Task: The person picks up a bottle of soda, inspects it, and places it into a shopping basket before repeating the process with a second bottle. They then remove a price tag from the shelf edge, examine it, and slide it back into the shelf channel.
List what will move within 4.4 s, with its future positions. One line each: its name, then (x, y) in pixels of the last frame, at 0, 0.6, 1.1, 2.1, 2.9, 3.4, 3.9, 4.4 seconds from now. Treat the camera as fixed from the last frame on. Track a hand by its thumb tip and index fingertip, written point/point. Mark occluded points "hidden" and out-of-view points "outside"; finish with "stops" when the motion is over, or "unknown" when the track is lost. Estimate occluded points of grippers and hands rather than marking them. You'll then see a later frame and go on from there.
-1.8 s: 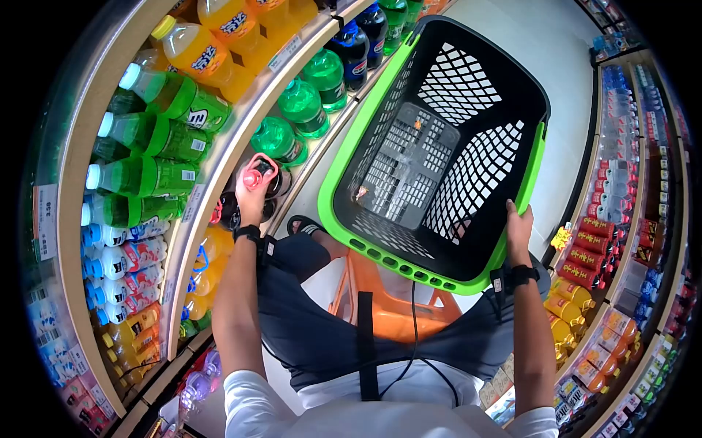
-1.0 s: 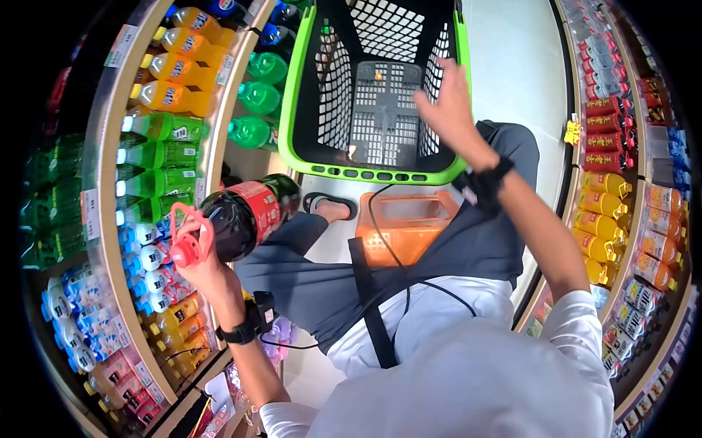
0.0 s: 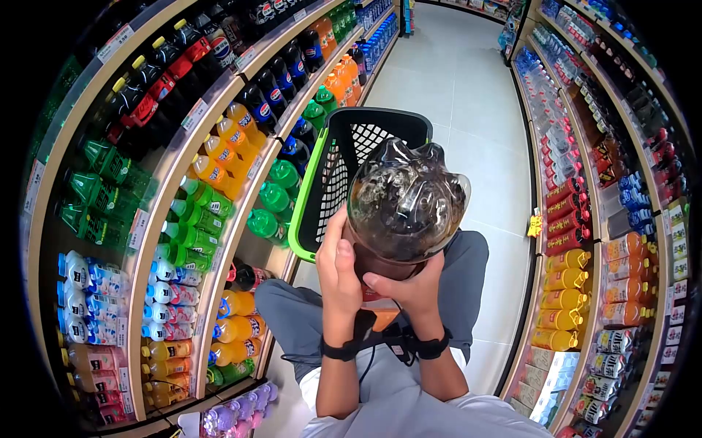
large cola bottle with red label and carry handle: (401, 214) (382, 222) (381, 231) (327, 247) (316, 243) (315, 265) (323, 260) (330, 266)
left hand: (343, 237)/(344, 202) (335, 252)/(339, 224) (354, 309)/(360, 301) (335, 240)/(325, 219) (332, 243)/(318, 216) (339, 269)/(320, 239) (349, 264)/(328, 232) (356, 274)/(331, 238)
right hand: (366, 279)/(404, 219) (361, 285)/(399, 213) (447, 213)/(406, 197) (358, 251)/(323, 248) (331, 240)/(324, 210) (298, 307)/(326, 214) (350, 308)/(344, 201) (356, 221)/(359, 190)

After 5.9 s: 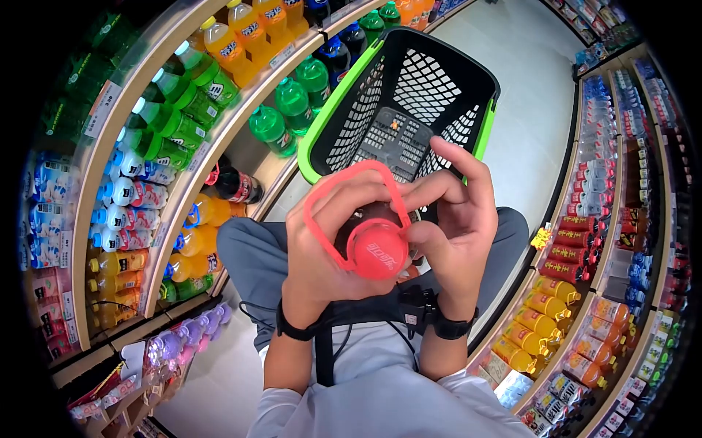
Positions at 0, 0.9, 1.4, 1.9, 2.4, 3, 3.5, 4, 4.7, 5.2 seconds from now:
large cola bottle with red label and carry handle: (373, 235) (362, 236) (378, 220) (393, 231) (392, 220) (394, 222) (411, 185) (400, 194) (378, 224) (359, 240)
left hand: (405, 252)/(387, 191) (403, 238)/(390, 180) (404, 242)/(384, 180) (411, 232)/(383, 181) (420, 229)/(387, 174) (409, 222)/(388, 174) (436, 187)/(413, 149) (425, 201)/(406, 138) (315, 267)/(333, 199) (307, 272)/(333, 230)
right hand: (392, 227)/(434, 143) (325, 303)/(331, 210) (368, 313)/(403, 156) (445, 258)/(440, 170) (469, 191)/(471, 161) (464, 255)/(462, 137) (390, 241)/(443, 153) (360, 250)/(415, 164) (437, 214)/(372, 203) (413, 225)/(367, 208)

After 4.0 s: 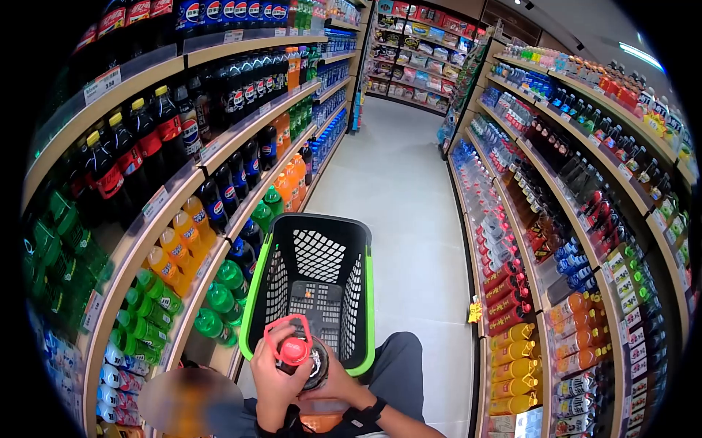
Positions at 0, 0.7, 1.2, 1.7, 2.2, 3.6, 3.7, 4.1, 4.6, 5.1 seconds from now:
large cola bottle with red label and carry handle: (304, 359) (301, 379) (293, 391) (309, 382) (306, 374) (256, 395) (250, 399) (256, 406) (277, 397) (278, 400)
left hand: (312, 360)/(289, 332) (272, 412)/(271, 373) (268, 414)/(278, 391) (301, 403)/(284, 378) (331, 405)/(288, 375) (265, 418)/(241, 391) (252, 425)/(234, 395) (258, 434)/(242, 404) (298, 436)/(246, 397) outside/(247, 404)
right hand: (300, 398)/(311, 335) (331, 362)/(296, 368) (315, 373)/(292, 372) (329, 371)/(312, 368) (326, 395)/(333, 356) outside/(289, 394) outside/(296, 387) outside/(280, 407) (329, 420)/(305, 406) (334, 425)/(306, 410)

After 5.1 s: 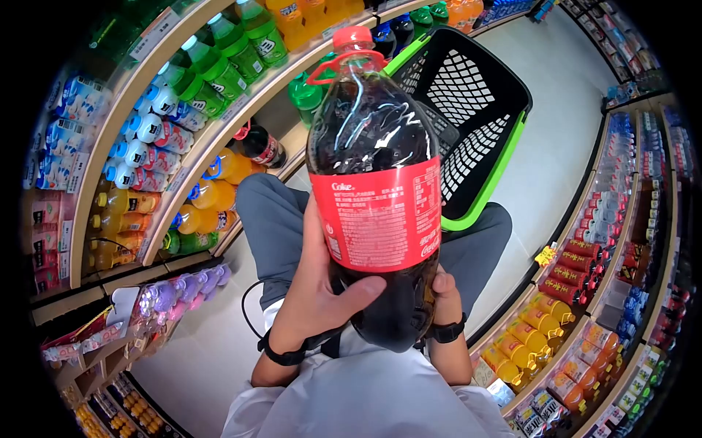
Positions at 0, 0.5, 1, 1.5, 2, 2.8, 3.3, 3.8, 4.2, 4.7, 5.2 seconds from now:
large cola bottle with red label and carry handle: (376, 203) (360, 198) (415, 110) (387, 141) (387, 152) stops
large cola bottle with red label and carry handle: (260, 145) (260, 145) (260, 145) (260, 145) (260, 145) (260, 145) (264, 144) (271, 140) (274, 145) (286, 147) (394, 194)
left hand: (381, 282)/(324, 187) (449, 138)/(386, 63) (461, 100)/(442, 82) (406, 142)/(395, 116) (349, 134)/(341, 116) (354, 136)/(347, 121) (258, 135)/(243, 146) (267, 142)/(262, 131) (272, 151)/(272, 134) (268, 151)/(259, 133) (412, 222)/(447, 174)
right hand: (435, 281)/(390, 235) (381, 292)/(417, 191) (501, 97)/(481, 76) (387, 99)/(392, 115) (373, 132)/(377, 141) (350, 165)/(357, 150) (352, 164)/(365, 159) (354, 164)/(365, 158) (353, 164)/(367, 159) (344, 172)/(365, 127) (368, 232)/(427, 157)

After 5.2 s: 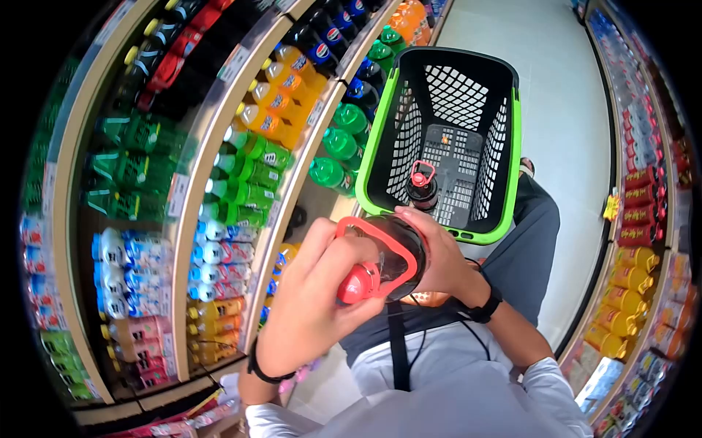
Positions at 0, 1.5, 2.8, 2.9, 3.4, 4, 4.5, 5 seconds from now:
large cola bottle with red label and carry handle: (384, 260) (418, 183) (406, 183) (407, 184) (405, 199) (397, 204) (401, 216) (393, 207)
left hand: (379, 288)/(375, 253) (431, 164)/(388, 135) (402, 180)/(381, 144) (406, 181)/(395, 149) (402, 198)/(390, 144) (397, 228)/(372, 170) (398, 248)/(303, 194) (320, 211)/(332, 174)
right hand: (393, 286)/(405, 214) (397, 235)/(427, 159) (408, 177)/(420, 132) (409, 176)/(415, 141) (403, 194)/(400, 163) (387, 219)/(388, 171) (387, 251)/(393, 163) (437, 174)/(405, 179)

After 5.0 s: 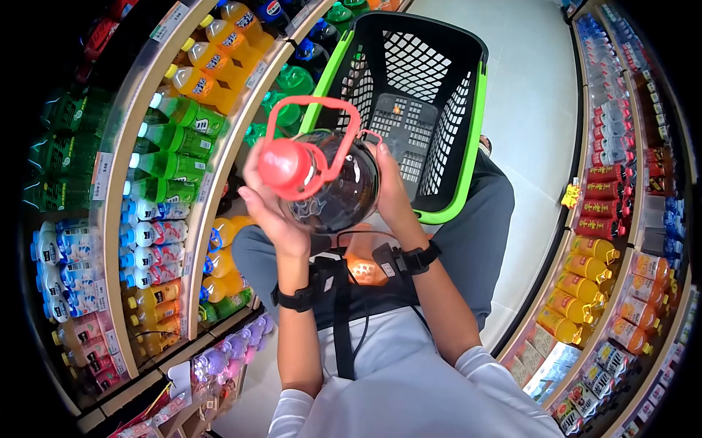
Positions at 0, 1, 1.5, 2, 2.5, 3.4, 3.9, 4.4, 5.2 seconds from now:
large cola bottle with red label and carry handle: (327, 181) (314, 182) (328, 187) (352, 146) (362, 196) (377, 222) (335, 219) (286, 250) (292, 258)
left hand: (232, 189)/(255, 141) (244, 193)/(267, 160) (275, 133)/(302, 126) (297, 143)/(321, 134) (340, 214)/(318, 151) (305, 173)/(348, 164) (311, 189)/(277, 165) (197, 247)/(256, 190) (207, 212)/(249, 188)
right hand: (382, 144)/(344, 148) (379, 188)/(359, 162) (359, 206)/(361, 157) (339, 211)/(367, 146) (409, 161)/(367, 159) (416, 207)/(370, 219) (394, 237)/(362, 213) (340, 330)/(330, 255) (342, 276)/(323, 267)

